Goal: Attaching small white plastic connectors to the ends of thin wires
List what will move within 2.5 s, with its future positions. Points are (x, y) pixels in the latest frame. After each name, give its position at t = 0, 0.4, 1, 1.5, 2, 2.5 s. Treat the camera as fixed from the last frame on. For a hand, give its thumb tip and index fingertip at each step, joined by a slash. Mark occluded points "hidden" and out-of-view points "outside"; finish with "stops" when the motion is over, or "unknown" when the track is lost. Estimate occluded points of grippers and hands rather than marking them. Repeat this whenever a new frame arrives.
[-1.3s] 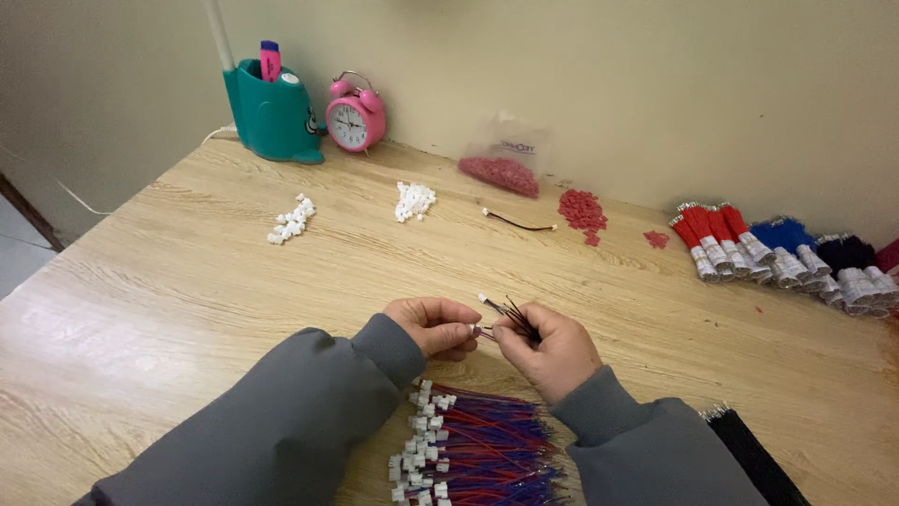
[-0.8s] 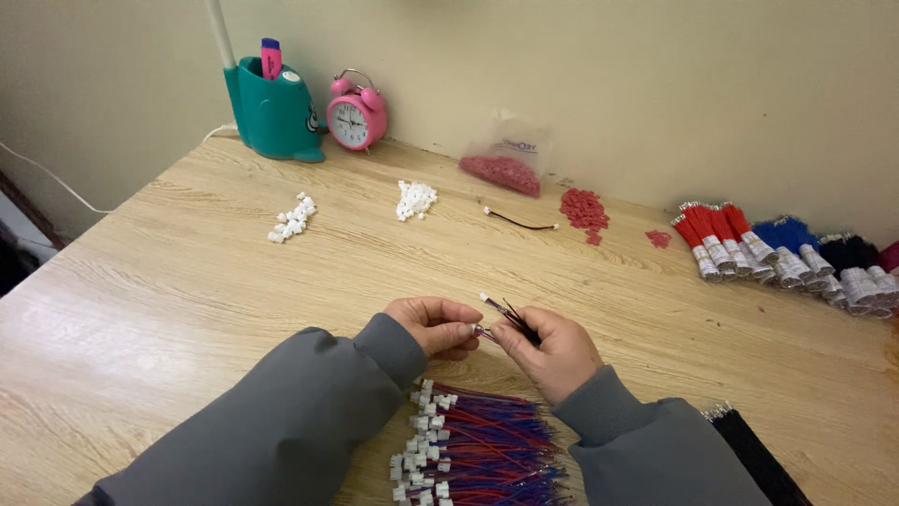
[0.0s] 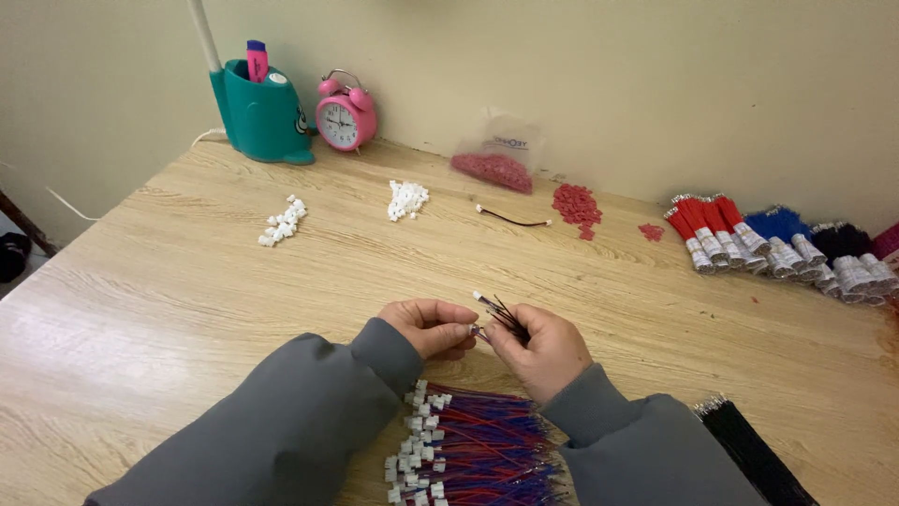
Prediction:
bunch of thin dark wires: (511, 323) (510, 323) (511, 322) (506, 323) (505, 319) (519, 302)
small white plastic connector: (473, 329) (474, 325) (472, 323) (477, 324) (475, 326) (475, 298)
left hand: (467, 332)/(471, 318) (468, 329)/(470, 314) (468, 324)/(472, 311) (466, 328)/(473, 313) (470, 328)/(476, 310) (412, 390)/(438, 358)
right hand: (491, 331)/(493, 332) (494, 330)/(494, 333) (493, 327)/(492, 331) (486, 328)/(487, 329) (490, 324)/(494, 332) (515, 313)/(502, 303)

